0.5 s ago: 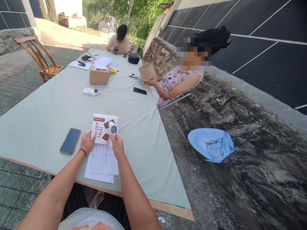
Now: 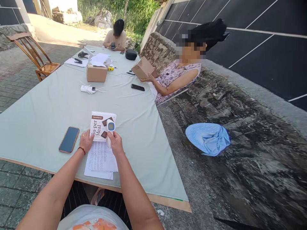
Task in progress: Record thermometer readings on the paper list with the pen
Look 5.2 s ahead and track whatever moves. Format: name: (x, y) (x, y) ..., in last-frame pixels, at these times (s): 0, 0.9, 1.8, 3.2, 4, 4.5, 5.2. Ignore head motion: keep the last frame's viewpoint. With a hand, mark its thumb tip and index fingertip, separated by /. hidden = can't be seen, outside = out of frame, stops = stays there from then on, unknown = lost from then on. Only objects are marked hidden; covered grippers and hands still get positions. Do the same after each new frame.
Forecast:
white Super Meal box: (103, 127) (103, 125) (105, 129) (110, 130) stops
white and blue infrared thermometer: (110, 132) (124, 156) (135, 157) (138, 163) stops
black pen: (111, 156) (111, 156) (111, 156) (125, 170) stops
left hand: (93, 134)/(93, 130) (93, 134)/(89, 124) (94, 141)/(93, 130) (104, 164)/(100, 154) (104, 165)/(106, 165) stops
right hand: (108, 131)/(106, 133) (119, 157)/(118, 156) (129, 161)/(133, 156) (111, 164)/(111, 164) stops

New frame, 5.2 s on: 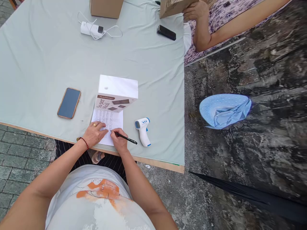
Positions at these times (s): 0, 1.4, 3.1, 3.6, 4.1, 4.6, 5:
white Super Meal box: (117, 93) (117, 93) (110, 93) (111, 94) (110, 94) (110, 93) (109, 92)
white and blue infrared thermometer: (143, 131) (143, 131) hidden (123, 99) (124, 101) (136, 126) (141, 131)
black pen: (125, 137) (128, 137) (125, 128) stops
left hand: (105, 132)/(107, 131) (105, 131)/(100, 134) (98, 99)/(98, 97) stops
right hand: (113, 132)/(113, 133) (124, 126)/(120, 122) unknown

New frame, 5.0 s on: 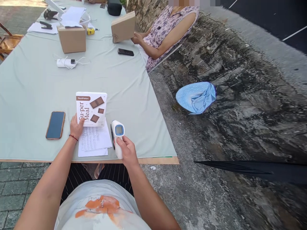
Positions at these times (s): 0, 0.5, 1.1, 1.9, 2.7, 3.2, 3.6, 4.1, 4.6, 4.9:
white and blue infrared thermometer: (118, 137) (129, 132) (129, 135) stops
black pen: (112, 136) (112, 136) (113, 135) (113, 143) (112, 148) stops
left hand: (83, 118)/(83, 114) (85, 124)/(82, 112) (85, 122)/(75, 112) (97, 144)/(93, 135) stops
right hand: (116, 137)/(115, 139) (125, 135)/(131, 130) (114, 134)/(113, 129) (106, 141)/(105, 141) (103, 145)/(103, 146) stops

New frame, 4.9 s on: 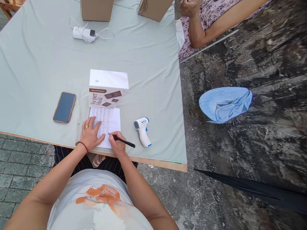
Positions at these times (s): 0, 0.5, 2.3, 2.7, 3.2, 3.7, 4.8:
white Super Meal box: (108, 88) (108, 88) (99, 88) (99, 86) (100, 93) stops
white and blue infrared thermometer: (142, 131) (142, 131) (142, 131) (142, 131) (138, 125) (108, 116) (106, 117)
black pen: (123, 141) (123, 141) (122, 126) stops
right hand: (112, 135)/(111, 137) (112, 136)/(111, 137) (118, 123)/(117, 114) (116, 121)/(116, 114) (132, 126)/(137, 123) (103, 118)/(103, 120) (101, 118)/(102, 120)

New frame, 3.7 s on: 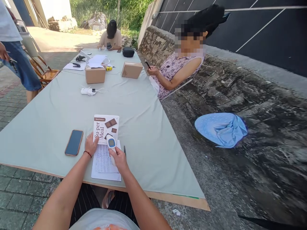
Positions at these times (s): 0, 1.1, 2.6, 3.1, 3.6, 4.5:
white and blue infrared thermometer: (112, 148) (111, 149) (144, 157) (148, 163) stops
black pen: (125, 154) (125, 154) (125, 154) (125, 154) (131, 162) (129, 170)
left hand: (98, 136)/(98, 133) (97, 137)/(98, 133) (97, 136)/(94, 128) (96, 136)/(91, 127) (102, 143)/(93, 133) (110, 165)/(100, 146)
right hand: (109, 150)/(109, 152) (107, 149)/(108, 152) (139, 159)/(144, 156) (130, 157)/(131, 154) (132, 161)/(129, 155) (119, 168)/(120, 169)

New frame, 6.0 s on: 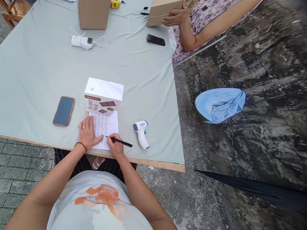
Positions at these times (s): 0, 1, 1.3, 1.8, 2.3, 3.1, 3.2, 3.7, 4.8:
black pen: (120, 141) (120, 141) (120, 142) (122, 142) (124, 141) (122, 140) (123, 140) (120, 139) (123, 135)
right hand: (109, 137)/(109, 139) (110, 138)/(110, 139) (110, 138)/(110, 139) (111, 138)/(111, 139) (112, 136)/(113, 138) (111, 136)/(111, 137) (111, 136)/(111, 137) (109, 135)/(109, 136) (111, 131)/(111, 133)

